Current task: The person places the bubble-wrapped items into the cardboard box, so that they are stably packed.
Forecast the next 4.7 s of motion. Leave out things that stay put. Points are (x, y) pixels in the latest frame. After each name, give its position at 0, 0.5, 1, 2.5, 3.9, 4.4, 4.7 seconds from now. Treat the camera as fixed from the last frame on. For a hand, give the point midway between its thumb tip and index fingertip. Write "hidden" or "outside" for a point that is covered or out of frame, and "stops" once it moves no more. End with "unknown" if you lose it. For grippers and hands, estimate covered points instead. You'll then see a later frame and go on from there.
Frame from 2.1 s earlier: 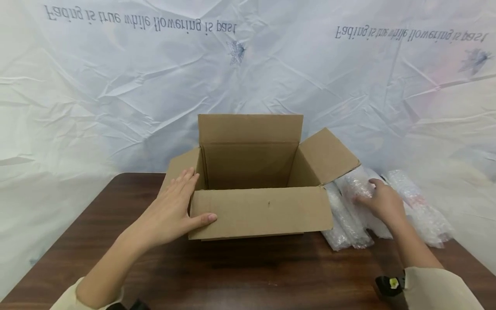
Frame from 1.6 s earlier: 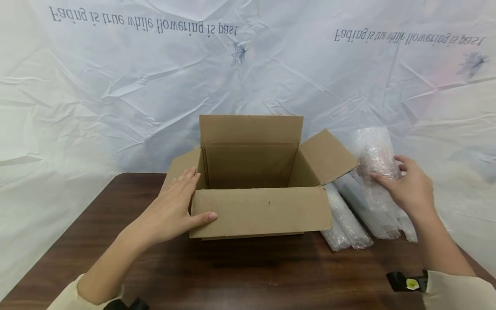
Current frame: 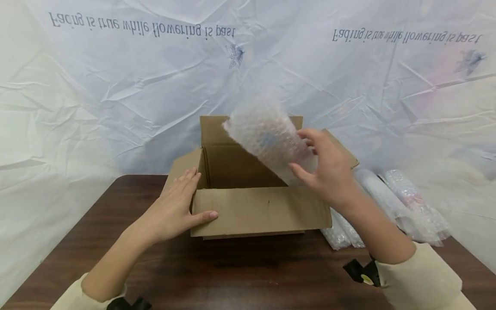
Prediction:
bubble-wrapped brownish item with blue label: (270, 140) (248, 167) (245, 170) (249, 186) stops
bubble-wrapped slim cream item: (350, 227) (350, 227) (350, 227) (350, 227) (345, 215) (350, 203) (359, 197)
right hand: (297, 150) (278, 170) (274, 172) (372, 149) (345, 208) (351, 193) (358, 183)

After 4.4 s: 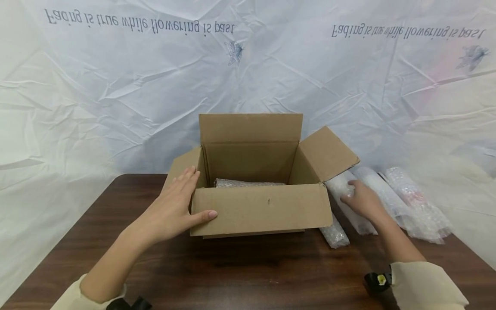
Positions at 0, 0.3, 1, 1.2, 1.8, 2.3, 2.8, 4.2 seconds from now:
bubble-wrapped slim cream item: (350, 201) (359, 195) (379, 162) (383, 153) (359, 154) (312, 148) (261, 154) (256, 179)
right hand: (350, 191) (358, 181) (390, 153) (395, 146) (362, 134) (326, 142) (291, 155) (267, 172)

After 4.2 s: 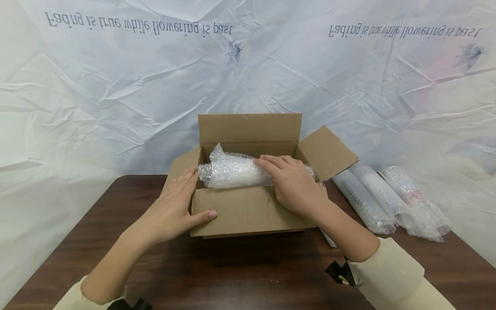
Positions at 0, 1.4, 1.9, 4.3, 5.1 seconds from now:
bubble-wrapped blue brush: (328, 238) (328, 238) (328, 238) (372, 155) (385, 107)
right hand: (266, 169) (380, 148) (345, 179) (385, 164) (397, 138)

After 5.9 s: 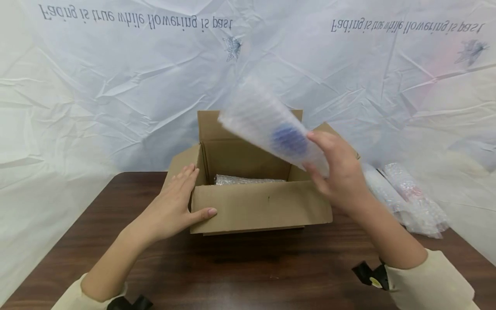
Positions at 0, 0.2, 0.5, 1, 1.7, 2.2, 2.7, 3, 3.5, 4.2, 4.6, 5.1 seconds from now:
bubble-wrapped blue brush: (275, 131) (259, 147) (251, 162) (249, 167) (247, 170) (247, 182) stops
bubble-wrapped green and black brush: (364, 198) (364, 198) (364, 198) (364, 198) (364, 198) (364, 198) (364, 198) (364, 198) (362, 198) (354, 200) (355, 203) (366, 194)
right hand: (310, 149) (297, 157) (286, 165) (280, 168) (277, 170) (286, 167) (366, 136) (376, 148) (359, 183) (353, 196) (351, 194) (362, 180)

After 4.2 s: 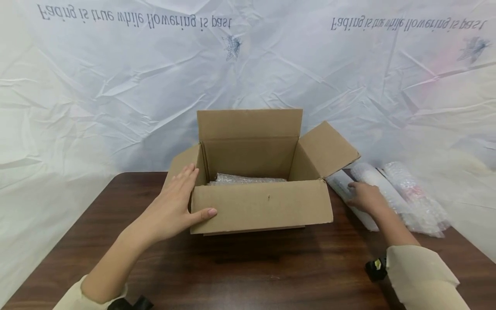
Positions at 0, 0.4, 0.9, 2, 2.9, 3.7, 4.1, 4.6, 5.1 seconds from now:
bubble-wrapped green and black brush: (354, 199) (355, 203) (366, 194) (381, 139) (298, 122) (254, 163) (255, 168) (253, 170) (253, 180)
right hand: (353, 195) (352, 194) (362, 179) (395, 139) (317, 141) (273, 173) (272, 173) (270, 169) (291, 163)

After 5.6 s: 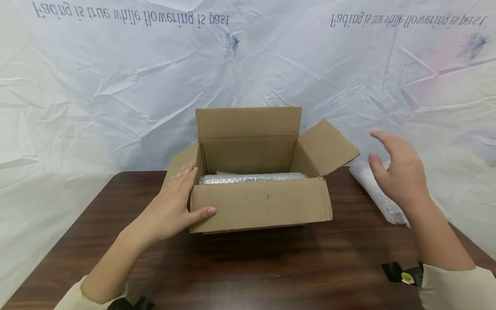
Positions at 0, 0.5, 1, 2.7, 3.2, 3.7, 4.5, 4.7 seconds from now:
bubble-wrapped wide white item: (377, 194) (377, 194) (375, 187) (392, 172) hidden hidden (276, 151) (264, 152)
bubble-wrapped pink item: (415, 192) (415, 192) (415, 192) hidden (373, 199) (351, 201) stops
right hand: (376, 143) (384, 177) (380, 188) (409, 163) (420, 146) (392, 134) (292, 144) (281, 146)

